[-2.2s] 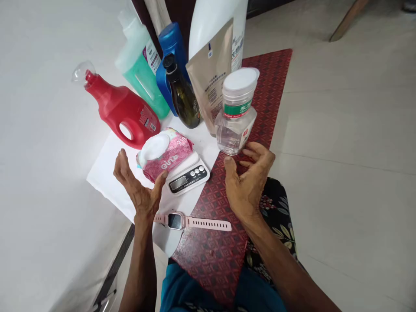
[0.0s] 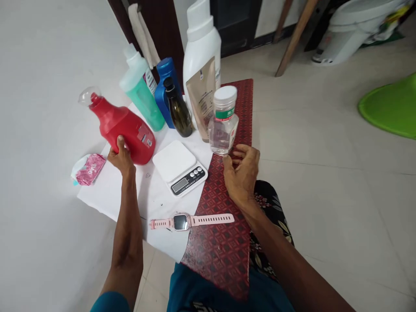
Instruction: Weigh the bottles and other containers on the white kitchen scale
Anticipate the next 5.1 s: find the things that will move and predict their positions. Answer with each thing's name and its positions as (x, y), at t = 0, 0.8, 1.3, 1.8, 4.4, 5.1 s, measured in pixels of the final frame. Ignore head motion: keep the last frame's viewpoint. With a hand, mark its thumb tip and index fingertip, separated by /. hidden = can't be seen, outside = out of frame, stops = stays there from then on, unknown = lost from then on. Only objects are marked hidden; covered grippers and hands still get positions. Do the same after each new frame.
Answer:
red detergent bottle: (125, 132) (93, 155) (146, 134) (75, 114) stops
translucent bottle of green liquid: (143, 91) (143, 91) (143, 91) (143, 91) (143, 91) (137, 99)
left hand: (117, 133)/(120, 149) (75, 171)/(85, 199) (135, 143)/(132, 166) (106, 161)/(123, 161) unknown

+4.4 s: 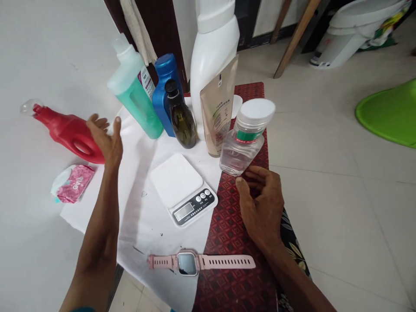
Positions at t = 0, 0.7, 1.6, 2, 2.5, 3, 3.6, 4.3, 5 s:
translucent bottle of green liquid: (136, 92) (129, 105) (31, 223) (115, 171) (138, 152) (141, 146) (143, 141) (73, 177) (47, 180)

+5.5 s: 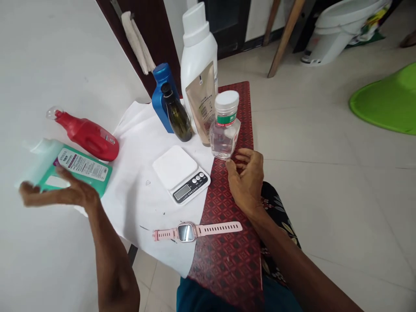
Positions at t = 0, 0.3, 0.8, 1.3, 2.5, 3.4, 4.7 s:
dark olive pump bottle: (178, 116) (178, 116) (172, 116) (157, 149) (158, 150) (97, 163) (98, 163)
blue plastic bottle: (162, 97) (162, 97) (162, 97) (162, 97) (162, 97) (162, 97) (147, 107)
left hand: (71, 161)/(51, 167) (176, 119)/(164, 118) (181, 116)/(169, 113) (174, 155)/(159, 148) (177, 162)/(162, 158) (114, 164)/(101, 169) (153, 117)/(142, 115)

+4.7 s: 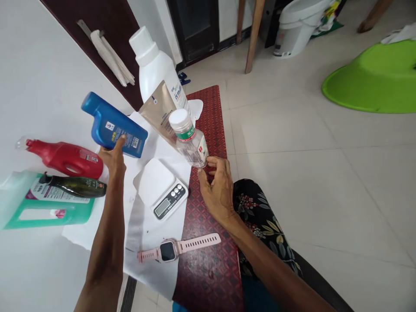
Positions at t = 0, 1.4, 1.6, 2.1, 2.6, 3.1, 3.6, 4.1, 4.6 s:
blue plastic bottle: (117, 128) (123, 170) (123, 170) (123, 170) (99, 190) (64, 223) (60, 216) stops
left hand: (125, 136)/(116, 135) (122, 200)/(122, 201) (120, 200)/(123, 200) (130, 205)/(110, 189) (113, 202)/(102, 198) (77, 225)/(64, 233) (79, 213)/(35, 238) (165, 138)/(146, 123) (163, 127)/(159, 130)
right hand: (202, 170)/(204, 161) (203, 172)/(209, 163) (203, 174)/(209, 164) (203, 178)/(210, 168) (203, 177)/(208, 168) (201, 178)/(207, 169) (200, 175)/(206, 166) (203, 171)/(206, 163) (204, 170)/(206, 161)

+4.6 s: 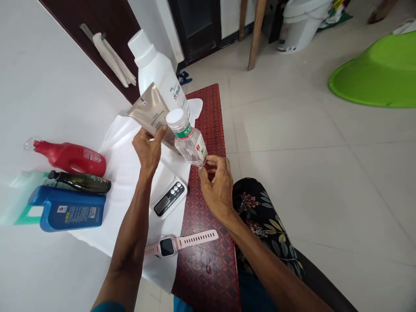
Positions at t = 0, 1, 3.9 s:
beige squeeze tube: (152, 114) (74, 155) (74, 155)
clear bottle with white cap and green label: (188, 140) (188, 140) (113, 168)
left hand: (162, 127)/(158, 129) (84, 187)/(86, 180) (137, 169)/(123, 165)
right hand: (202, 168)/(204, 159) (201, 170)/(204, 163) (199, 170)/(197, 165)

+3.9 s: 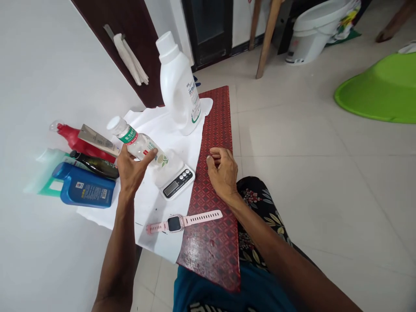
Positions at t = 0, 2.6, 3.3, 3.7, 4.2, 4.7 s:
clear bottle with white cap and green label: (138, 144) (113, 130) stops
large white detergent bottle: (179, 89) (182, 84) (160, 84) (130, 132) (135, 137) (132, 135)
left hand: (156, 149)/(142, 146) (182, 87)/(171, 95) (150, 84)/(142, 109) (120, 134)/(115, 158) (126, 147)/(125, 166) (103, 169)/(109, 168)

